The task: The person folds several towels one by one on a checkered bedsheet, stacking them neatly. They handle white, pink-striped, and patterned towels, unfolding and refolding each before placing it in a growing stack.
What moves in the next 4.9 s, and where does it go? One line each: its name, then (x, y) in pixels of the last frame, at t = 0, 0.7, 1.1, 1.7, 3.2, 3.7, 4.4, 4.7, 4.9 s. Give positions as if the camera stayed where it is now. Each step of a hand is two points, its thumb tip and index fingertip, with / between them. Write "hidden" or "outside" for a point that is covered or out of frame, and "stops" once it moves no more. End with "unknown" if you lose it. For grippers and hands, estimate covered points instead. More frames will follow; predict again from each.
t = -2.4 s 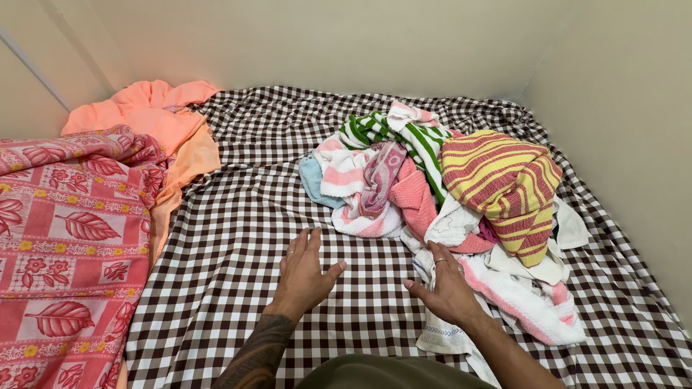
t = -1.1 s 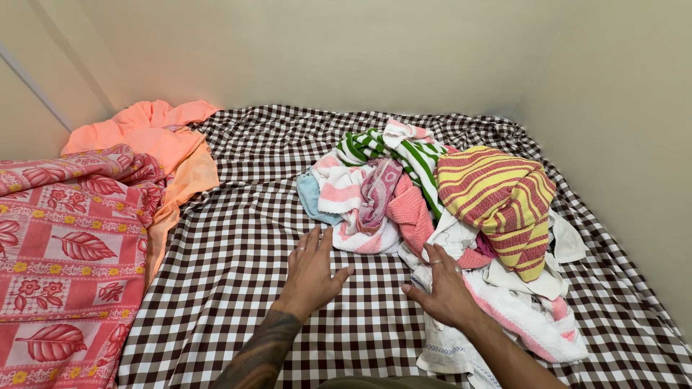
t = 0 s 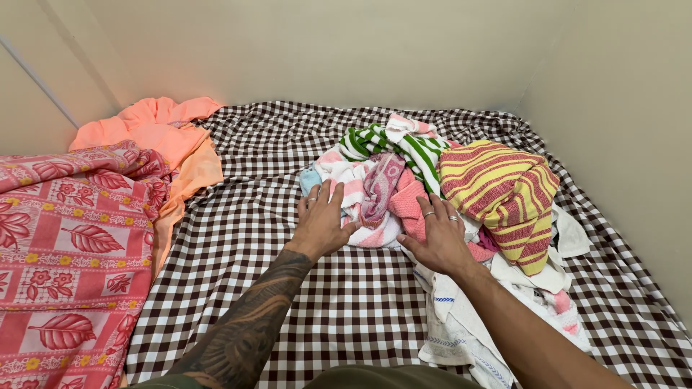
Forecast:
small white towel with blue stitching: (454, 324) (454, 324) (454, 324) (438, 303) (378, 234) (407, 188) (390, 251) (351, 266) (346, 265)
left hand: (359, 227)/(338, 184) (365, 237)/(333, 203) (343, 288)/(338, 278) (347, 270)/(341, 265) (365, 204)/(361, 202) (388, 225)/(389, 226) (359, 238)/(369, 239) (385, 227)/(364, 239) (378, 229)/(352, 235)
right hand: (400, 239)/(424, 197) (398, 258)/(417, 223) (427, 314)/(434, 301) (438, 275)/(442, 270) (416, 220)/(420, 214) (457, 137)/(451, 139) (429, 223)/(423, 234) (380, 266)/(365, 241) (380, 279)/(366, 252)

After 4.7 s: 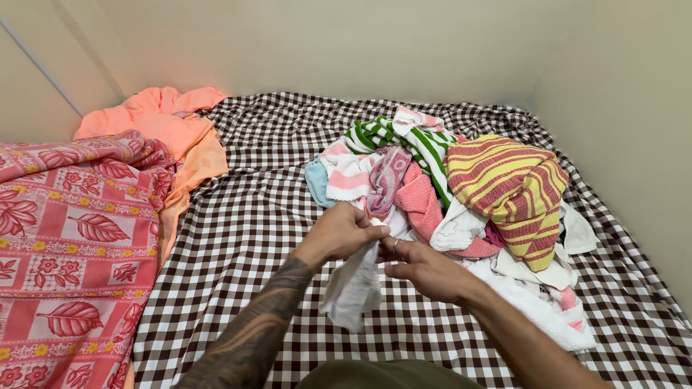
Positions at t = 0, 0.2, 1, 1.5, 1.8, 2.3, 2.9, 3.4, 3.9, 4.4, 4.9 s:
small white towel with blue stitching: (355, 283) (351, 280) (341, 245) (370, 218) (380, 220) (371, 236) (356, 302) (358, 292) (358, 297) (354, 303) (353, 294)
left hand: (389, 231)/(367, 243) (382, 233)/(355, 238) (307, 183)/(306, 188) (320, 196)/(319, 186) (321, 170)/(322, 160) (317, 222)/(324, 213) (319, 334)/(319, 327) (322, 289)/(317, 282) (329, 311)/(314, 313) (316, 318)/(307, 319) (320, 299)/(318, 286)
right hand: (384, 271)/(369, 245) (384, 284)/(370, 256) (397, 239)/(399, 228) (431, 201)/(435, 194) (448, 179)/(444, 152) (437, 236)/(437, 230) (411, 340)/(405, 334) (401, 292)/(404, 275) (397, 309)/(402, 312) (395, 320)/(400, 317) (392, 306)/(389, 290)

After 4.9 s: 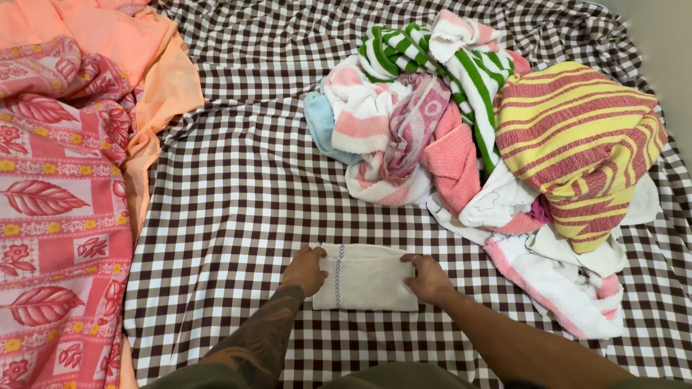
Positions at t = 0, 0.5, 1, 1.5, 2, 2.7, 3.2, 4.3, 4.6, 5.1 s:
small white towel with blue stitching: (365, 278) (362, 270) (364, 271) (365, 275) (378, 280) (378, 280) (374, 267) (241, 192) (224, 187) (256, 188)
left hand: (325, 274)/(323, 255) (328, 271)/(328, 261) (332, 283)/(317, 284) (339, 278)/(335, 267) (404, 326)/(401, 297) (357, 285)/(353, 266) (352, 287)/(343, 264) (226, 222)/(238, 210) (236, 221)/(217, 208) (319, 209)/(305, 197)
right hand: (408, 281)/(405, 258) (405, 274)/(409, 264) (407, 282)/(415, 280) (402, 287)/(402, 273) (397, 272)/(385, 270) (393, 280)/(389, 265) (395, 294)/(387, 278) (278, 197)/(288, 187) (290, 212)/(293, 214) (420, 209)/(420, 213)

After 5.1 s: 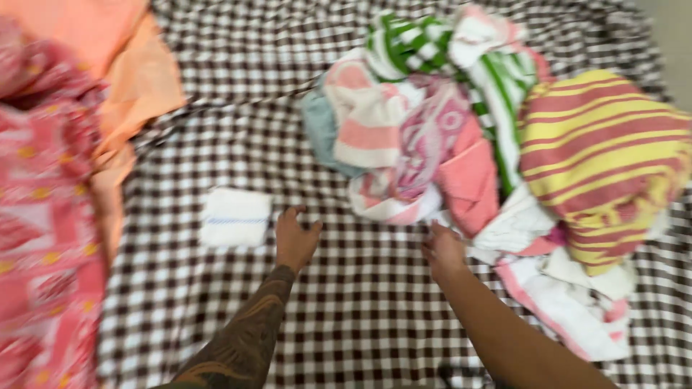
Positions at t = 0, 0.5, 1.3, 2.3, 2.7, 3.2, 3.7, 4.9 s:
white towel with two pink stripes: (483, 32) (483, 32) (483, 32) (483, 32) (496, 39) (561, 77) (485, 363) (437, 372)
pile of mixed colorful towels: (503, 162) (482, 147) (477, 188) (489, 130) (503, 135) stops
left hand: (320, 223)/(303, 207) (431, 148)/(388, 156) (419, 199)/(403, 178) (346, 120)/(316, 92) (380, 173)/(360, 141) (525, 202)/(491, 137) (390, 357)/(411, 335) outside
right hand: (434, 223)/(433, 226) (480, 196)/(491, 145) (498, 231)/(521, 203) (447, 156)/(456, 149) (496, 63)/(501, 40) (547, 154)/(545, 158) (621, 344)/(582, 343) outside/(635, 366)

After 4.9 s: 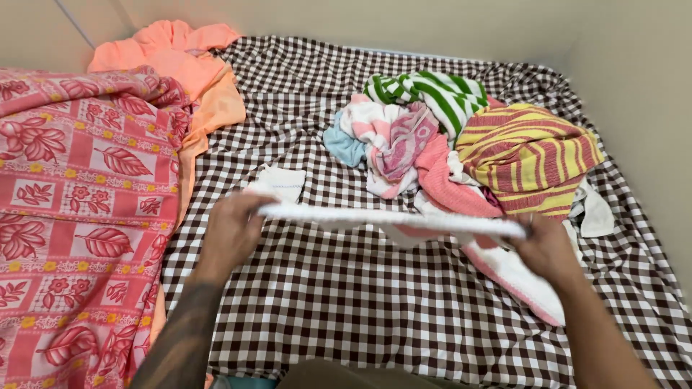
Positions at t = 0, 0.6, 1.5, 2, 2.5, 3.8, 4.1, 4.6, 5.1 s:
white towel with two pink stripes: (389, 221) (365, 235) (363, 252) (367, 216) (343, 268) (281, 261) (282, 260) (284, 255) (291, 260)
left hand: (258, 217)/(272, 201) (271, 279)/(254, 283) (248, 275)/(251, 277) (199, 227)/(203, 219) (221, 320)/(219, 321) (219, 306)/(225, 308) (231, 307)/(227, 313) (224, 290)/(225, 300) (239, 268)/(242, 275)
right hand: (508, 239)/(507, 229) (462, 286)/(462, 289) (481, 296)/(475, 293) (521, 258)/(512, 246) (454, 322)/(455, 326) (270, 303)/(267, 287) (329, 306)/(339, 308) (325, 307)/(333, 286) (350, 315)/(345, 301)

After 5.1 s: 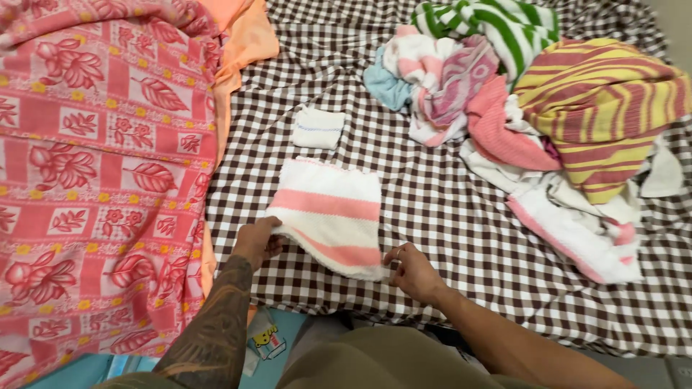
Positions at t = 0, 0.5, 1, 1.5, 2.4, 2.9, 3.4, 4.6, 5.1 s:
white towel with two pink stripes: (330, 216) (332, 215) (336, 205) (416, 153) (394, 218) (394, 212) (395, 209) (399, 228) (402, 193)
left hand: (276, 221)/(279, 228) (285, 209)/(288, 217) (280, 202)/(285, 207) (348, 76)/(347, 91) (342, 262)/(333, 266) (353, 162)/(342, 157) (361, 151)/(355, 151) (343, 246)/(331, 236) (360, 177)/(348, 181)
right hand: (390, 280)/(386, 265) (369, 284)/(386, 264) (410, 237)/(409, 233) (538, 117)/(542, 114) (444, 287)/(454, 288) (446, 170)/(450, 159) (456, 167)/(451, 168) (457, 259)/(456, 260) (452, 196)/(455, 199)

